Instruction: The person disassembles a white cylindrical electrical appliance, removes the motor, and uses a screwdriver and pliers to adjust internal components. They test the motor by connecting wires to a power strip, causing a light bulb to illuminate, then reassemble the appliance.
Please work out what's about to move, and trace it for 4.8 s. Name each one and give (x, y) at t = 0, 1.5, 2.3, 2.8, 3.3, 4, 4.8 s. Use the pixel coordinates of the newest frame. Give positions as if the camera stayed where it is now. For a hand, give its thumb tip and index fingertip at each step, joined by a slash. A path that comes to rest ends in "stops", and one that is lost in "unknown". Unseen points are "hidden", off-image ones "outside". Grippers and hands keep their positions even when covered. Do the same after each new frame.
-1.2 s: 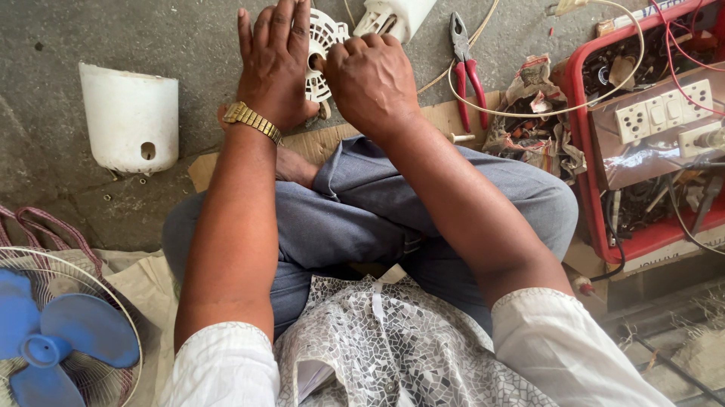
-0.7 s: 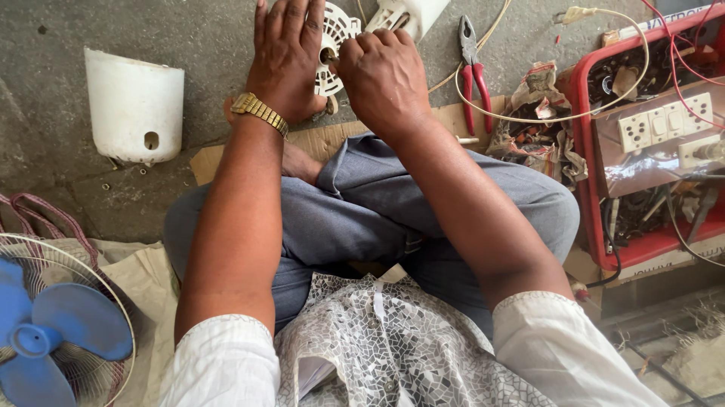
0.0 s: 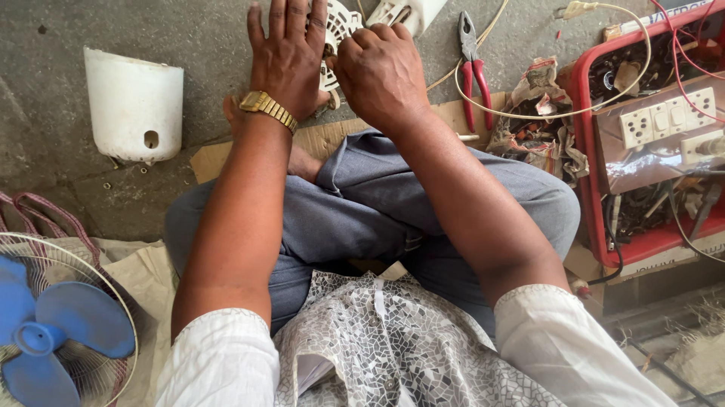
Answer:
electric fan motor with white plastic mount: (331, 47) (329, 54) (333, 60) (339, 62) (338, 65) (323, 58) (303, 49)
yellow-handled screwdriver: hidden (424, 122) (424, 122) (424, 122) (424, 122) (411, 97) (394, 63)
left hand: (326, 87)/outside (301, 24)/(315, 39) (311, 20)/(302, 65) (321, 27)/(304, 68) (324, 30)/(307, 63) unknown
right hand: (329, 59)/(348, 59) (382, 76)/(400, 16) (386, 61)/(391, 19) (395, 70)/(398, 26) (391, 80)/(395, 32) (415, 107)/(415, 104) (392, 73)/(387, 54)

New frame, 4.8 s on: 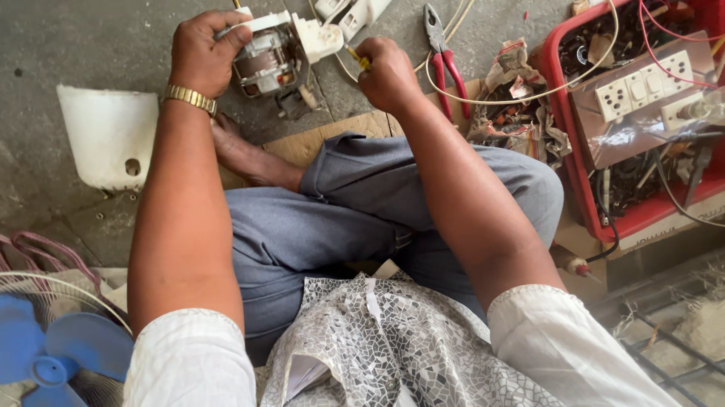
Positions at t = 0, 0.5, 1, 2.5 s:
yellow-handled screwdriver: (361, 61) (335, 106) (356, 101) (333, 112)
left hand: (258, 21)/(250, 13) (267, 17)/outside (320, 118)/(263, 105) (295, 111)/(269, 114)
right hand: (365, 71)/(357, 52) (344, 108)/(338, 103) (353, 105)/(347, 94) (327, 108)/(329, 97)

